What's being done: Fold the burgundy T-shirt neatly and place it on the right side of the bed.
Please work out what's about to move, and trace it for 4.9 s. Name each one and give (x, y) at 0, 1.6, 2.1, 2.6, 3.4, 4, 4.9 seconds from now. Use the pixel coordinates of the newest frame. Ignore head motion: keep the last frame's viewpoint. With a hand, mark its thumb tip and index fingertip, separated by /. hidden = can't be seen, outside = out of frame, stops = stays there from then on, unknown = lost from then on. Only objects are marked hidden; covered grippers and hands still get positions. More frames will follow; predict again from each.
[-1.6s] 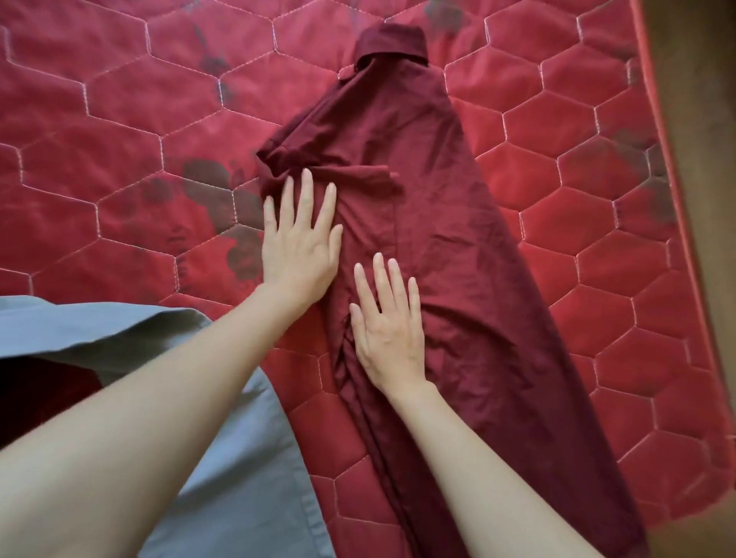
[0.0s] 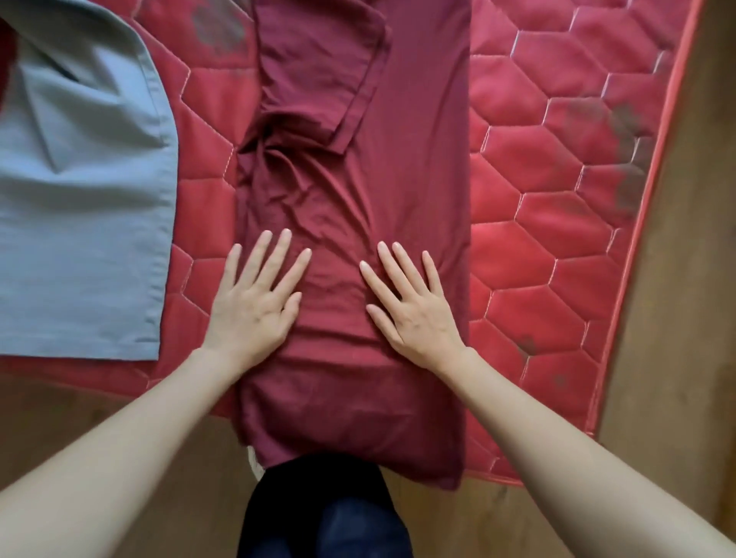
burgundy T-shirt: (357, 196) hidden (366, 147) (350, 21) (368, 244) (372, 244) (374, 237)

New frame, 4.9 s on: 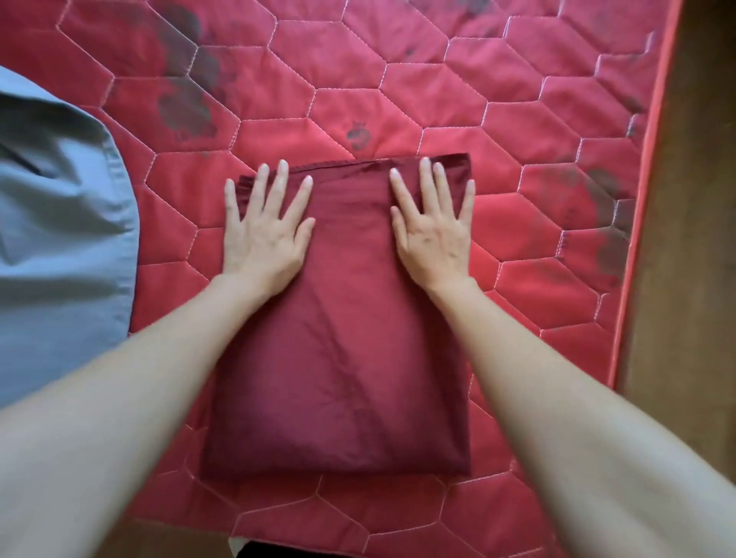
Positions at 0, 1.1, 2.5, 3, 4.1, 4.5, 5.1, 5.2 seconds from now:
burgundy T-shirt: (343, 322) (343, 322) (353, 235) (347, 229) (347, 229) (343, 225) (380, 211) (414, 175)
left hand: (307, 221)/(303, 185) (328, 479)/(329, 423) (242, 163)/(247, 144) (326, 233)/(339, 193) (266, 214)/(265, 174) (262, 214)/(229, 160) (316, 177)/(302, 141) (356, 130)/(345, 93)
right hand: (398, 212)/(402, 178) (339, 455)/(348, 403) (439, 158)/(445, 150) (378, 190)/(372, 156) (429, 223)/(453, 186) (426, 214)/(463, 174) (460, 192)/(489, 158) (502, 155)/(533, 121)

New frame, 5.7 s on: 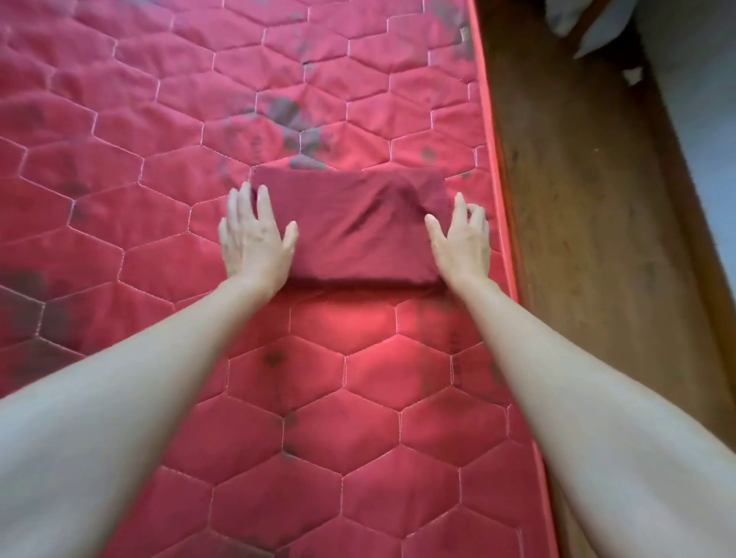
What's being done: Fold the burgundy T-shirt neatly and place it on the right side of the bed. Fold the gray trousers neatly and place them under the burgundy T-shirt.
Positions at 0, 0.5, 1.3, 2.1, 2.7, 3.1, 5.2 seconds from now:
left hand: (288, 222)/(256, 188) (301, 214)/(289, 184) (168, 528)/(158, 486) outside outside outside unknown
right hand: (432, 217)/(463, 194) (384, 223)/(392, 192) (268, 476)/(268, 442) outside outside outside unknown

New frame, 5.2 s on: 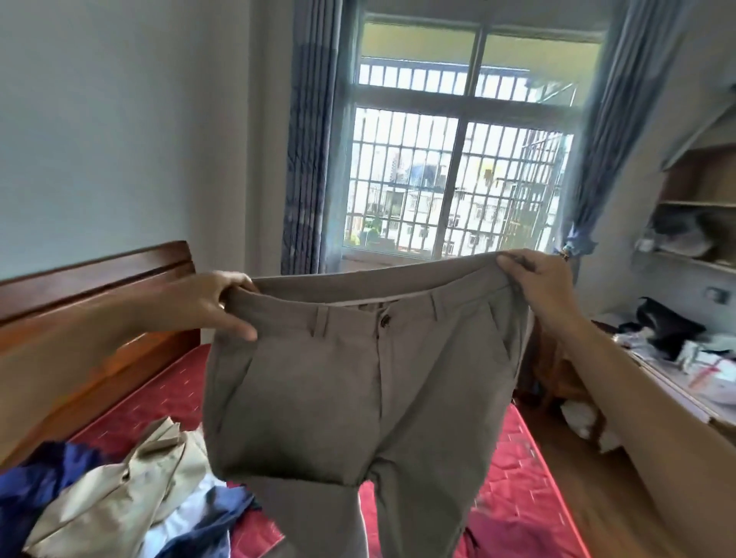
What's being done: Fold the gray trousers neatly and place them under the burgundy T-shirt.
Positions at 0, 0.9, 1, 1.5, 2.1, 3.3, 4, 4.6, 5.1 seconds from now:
gray trousers: (368, 403) (417, 512) (393, 502) (317, 517) outside (326, 539) (346, 529) (346, 482) (455, 429)
left hand: (260, 334)/(263, 312) (388, 352)/(388, 352) (378, 348)/(381, 349) (329, 432)/(328, 417) outside/(295, 536) (292, 435)/(291, 425) (336, 429)/(338, 420) (330, 410)/(318, 390) (408, 451)/(418, 453)
right hand: (497, 257)/(493, 252) (402, 338)/(401, 345) (382, 343)/(380, 339) (387, 383)/(370, 379) outside/(355, 544) (368, 417)/(369, 422) (418, 413)/(413, 409) (366, 373)/(394, 375) (500, 282)/(525, 292)

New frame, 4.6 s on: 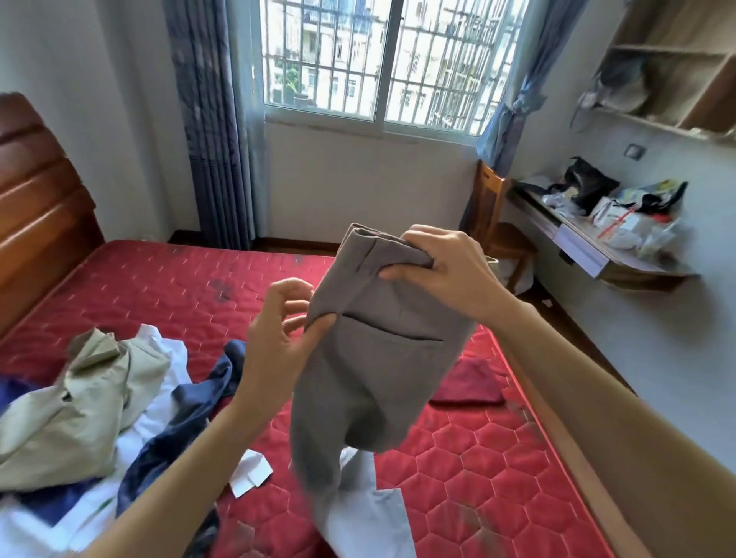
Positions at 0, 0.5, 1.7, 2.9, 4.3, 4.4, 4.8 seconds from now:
gray trousers: (362, 385) (486, 319) (585, 329) (414, 497) (316, 419) stops
left hand: (332, 314)/(317, 294) (426, 344)/(444, 346) (475, 374)/(474, 393) outside (308, 424)/(303, 414) (310, 422)/(304, 411) (313, 398)/(310, 384)
right hand: (378, 266)/(412, 265) (567, 127)/(585, 143) outside (458, 329)/(468, 335) (337, 390)/(340, 377) (336, 388)/(340, 375) (322, 356)/(321, 344)

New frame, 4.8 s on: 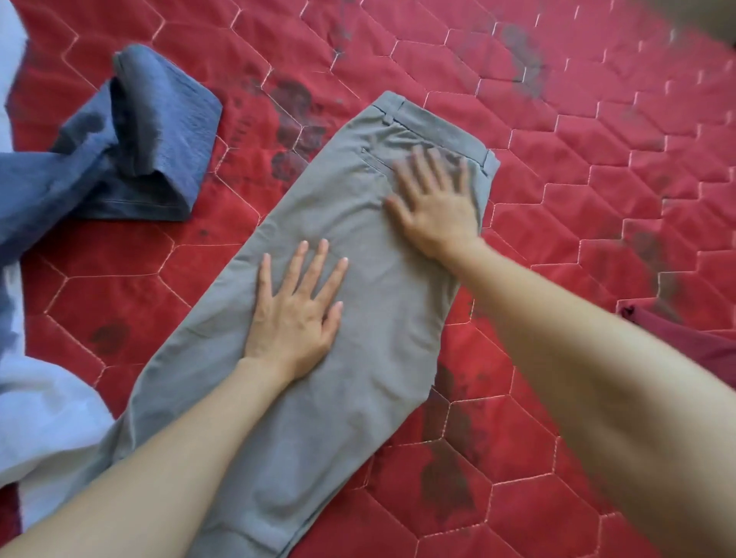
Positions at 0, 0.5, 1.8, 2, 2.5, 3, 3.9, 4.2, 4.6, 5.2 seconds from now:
gray trousers: (339, 339) (339, 339) (292, 340) (293, 346) (302, 363) (323, 352) (323, 352) (323, 352) (321, 366) (418, 291)
left hand: (336, 305)/(338, 262) (334, 317)/(332, 275) (376, 391)/(371, 396) (378, 383)/(385, 354) (368, 366)/(377, 323) (345, 317)/(345, 274) (339, 270)/(338, 225) (312, 283)/(307, 238) (266, 301)/(274, 259) (378, 255)/(373, 217)
right hand: (395, 198)/(401, 163) (448, 383)/(462, 344) (440, 379)/(434, 377) (432, 387)/(439, 367) (463, 400)/(452, 361) (451, 366)/(485, 342) (415, 189)/(435, 157) (423, 277)/(468, 247) (431, 286)/(461, 252) (511, 201)/(537, 176)

